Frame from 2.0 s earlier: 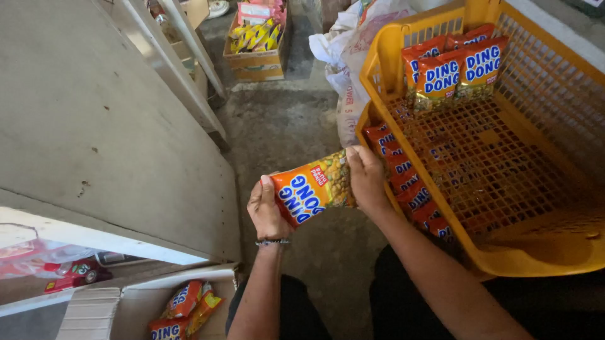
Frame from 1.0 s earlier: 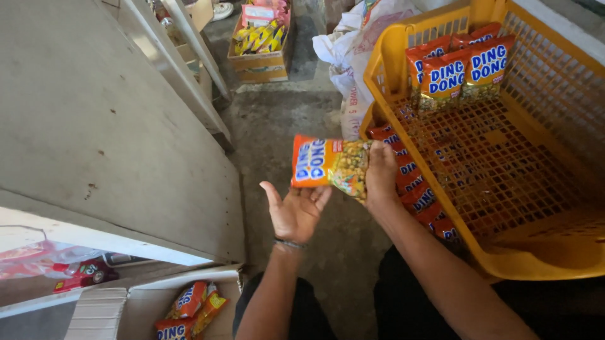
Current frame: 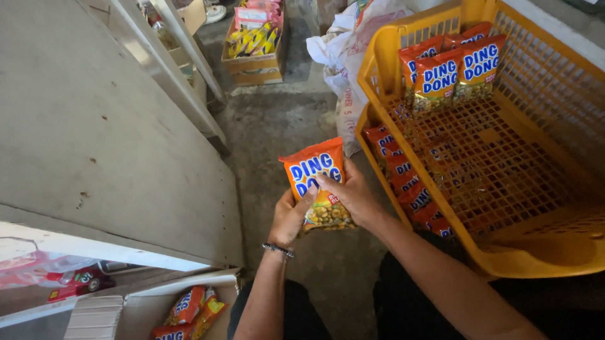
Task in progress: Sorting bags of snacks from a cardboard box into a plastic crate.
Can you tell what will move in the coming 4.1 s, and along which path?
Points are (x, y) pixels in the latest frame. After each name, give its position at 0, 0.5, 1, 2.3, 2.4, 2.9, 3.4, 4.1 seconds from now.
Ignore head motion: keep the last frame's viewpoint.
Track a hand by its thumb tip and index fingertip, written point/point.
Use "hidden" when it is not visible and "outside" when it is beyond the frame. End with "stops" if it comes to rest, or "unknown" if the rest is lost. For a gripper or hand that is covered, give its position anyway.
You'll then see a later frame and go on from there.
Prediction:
orange Ding Dong snack bag: (319, 184) (336, 214) (339, 224) (348, 214) (348, 213) (349, 216) (321, 198) (321, 196)
left hand: (315, 190)/(311, 193) (337, 215)/(328, 214) (339, 235)/(326, 222) (336, 195)/(345, 208) (356, 226)/(346, 209) (351, 221)/(340, 204) (328, 204)/(318, 192) (321, 192)/(311, 189)
right hand: (318, 180)/(327, 163) (344, 160)/(344, 155) (333, 196)/(328, 190) (342, 167)/(334, 165) (342, 167)/(336, 166) (336, 173)/(332, 173) (324, 190)/(334, 155) (324, 180)/(330, 161)

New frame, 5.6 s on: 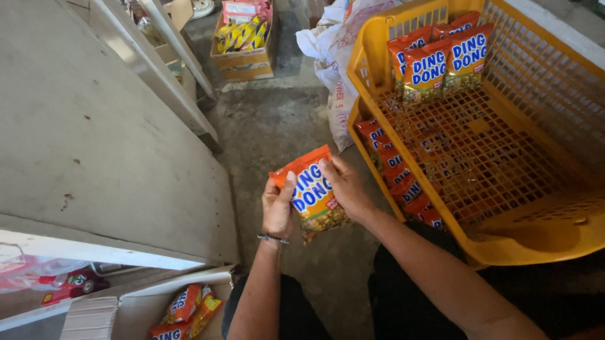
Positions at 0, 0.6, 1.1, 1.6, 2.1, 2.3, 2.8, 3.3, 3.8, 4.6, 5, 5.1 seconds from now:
orange Ding Dong snack bag: (312, 194) (307, 194) (314, 177) (312, 165) (316, 162) (318, 164) (313, 164) (311, 167) (314, 171) (309, 180) (316, 183) (317, 183)
left hand: (291, 173)/(290, 175) (275, 172)/(277, 172) (315, 181)/(304, 179) (291, 172)/(300, 175) (329, 206)/(314, 185) (332, 205)/(315, 183) (315, 188)/(310, 181) (304, 181)/(306, 179) (308, 182)/(307, 178) (300, 177)/(299, 176) (306, 178)/(306, 177) (311, 178)/(311, 178)
right hand: (320, 164)/(315, 167) (314, 164)/(313, 169) (327, 150)/(325, 150) (312, 172)/(321, 158) (315, 170)/(322, 158) (319, 168)/(323, 155) (318, 172)/(325, 151) (317, 168)/(324, 154) (323, 158)/(324, 158) (328, 157)/(316, 162) (323, 159)/(320, 161) (324, 159)/(322, 166)

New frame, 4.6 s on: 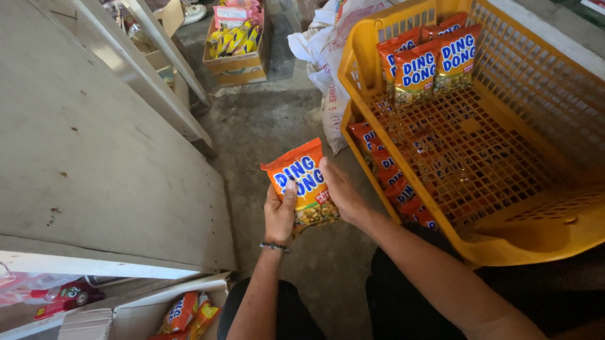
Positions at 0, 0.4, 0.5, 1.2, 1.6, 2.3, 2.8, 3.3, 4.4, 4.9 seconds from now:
orange Ding Dong snack bag: (302, 185) (309, 188) (310, 188) (308, 188) (312, 183) (293, 137) (404, 50) (467, 71) (462, 49) (462, 65)
left hand: (293, 182)/(293, 182) (299, 183)/(300, 183) (303, 184)/(304, 183) (303, 184)/(304, 185) (320, 195)/(305, 188) (285, 152)/(276, 150) (367, 92)/(351, 72) (435, 151)/(426, 138) (438, 154)/(430, 150) (423, 144)/(426, 147)
right hand: (319, 162)/(308, 167) (315, 164)/(312, 166) (316, 164)/(315, 171) (319, 160)/(316, 171) (325, 155)/(323, 166) (304, 168)/(313, 154) (372, 87)/(382, 88) (450, 90)/(462, 102) (462, 79)/(472, 80) (438, 85)/(454, 89)

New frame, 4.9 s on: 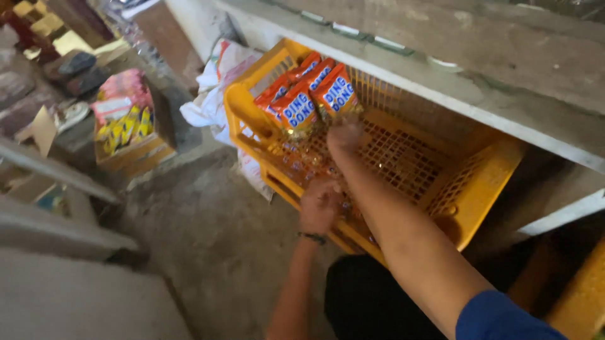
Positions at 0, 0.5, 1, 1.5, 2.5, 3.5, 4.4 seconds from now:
orange Ding Dong snack bag: outside outside outside outside outside (213, 242) (199, 253)
left hand: (335, 185)/(338, 186) outside outside outside outside (216, 258)/(200, 250) (176, 268)/(174, 262)
right hand: (336, 115)/(351, 115) (260, 304)/(253, 299) (279, 306)/(278, 295) (299, 319)/(293, 310) outside (240, 260)/(243, 236) (226, 252)/(235, 246)

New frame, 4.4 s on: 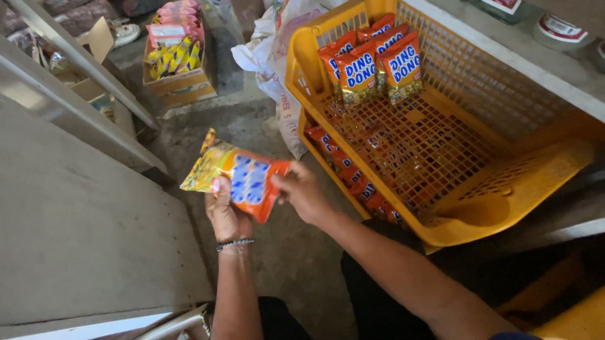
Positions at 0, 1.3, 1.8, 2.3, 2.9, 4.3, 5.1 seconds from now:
orange Ding Dong snack bag: (236, 177) (238, 188) (251, 184) (258, 197) (260, 199) (282, 176) (288, 230)
left hand: (221, 178)/(218, 175) (197, 189)/(202, 181) (201, 190)/(210, 183) (213, 190)/(220, 190) (205, 190)/(217, 195) (258, 203)/(262, 213) (298, 238)/(292, 205)
right hand: (270, 175)/(278, 173) (262, 200)/(266, 190) (276, 182)/(278, 179) (278, 181)/(285, 171) (288, 172)/(292, 185) (313, 142)/(308, 153) (280, 192)/(284, 185)

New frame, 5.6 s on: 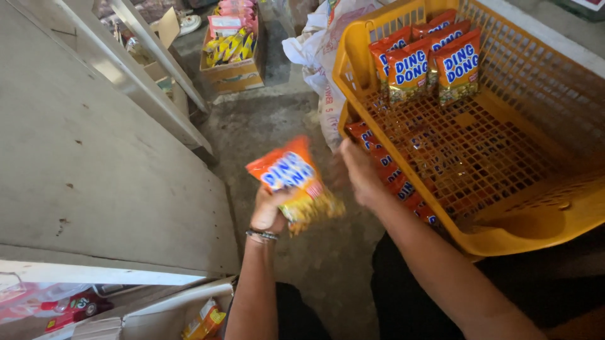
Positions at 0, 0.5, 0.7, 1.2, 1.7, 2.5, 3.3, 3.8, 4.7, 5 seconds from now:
orange Ding Dong snack bag: (295, 184) (282, 170) (285, 185) (291, 196) (292, 198) (291, 191) (297, 166) (283, 172) stops
left hand: (293, 195)/(282, 178) (260, 168)/(262, 162) (224, 168)/(241, 165) (262, 177)/(253, 174) (251, 172)/(248, 178) (244, 174)/(244, 179) (246, 171)/(269, 168) (231, 177)/(242, 170) (279, 171)/(274, 173) (278, 172)/(274, 174)
right hand: (346, 140)/(336, 155) (303, 184)/(308, 177) (302, 192)/(309, 181) (307, 184)/(313, 179) (305, 182)/(310, 180) (323, 170)/(319, 169) (330, 164)/(327, 166) (322, 173)/(320, 171) (304, 180)/(313, 162) (300, 192)/(309, 170)

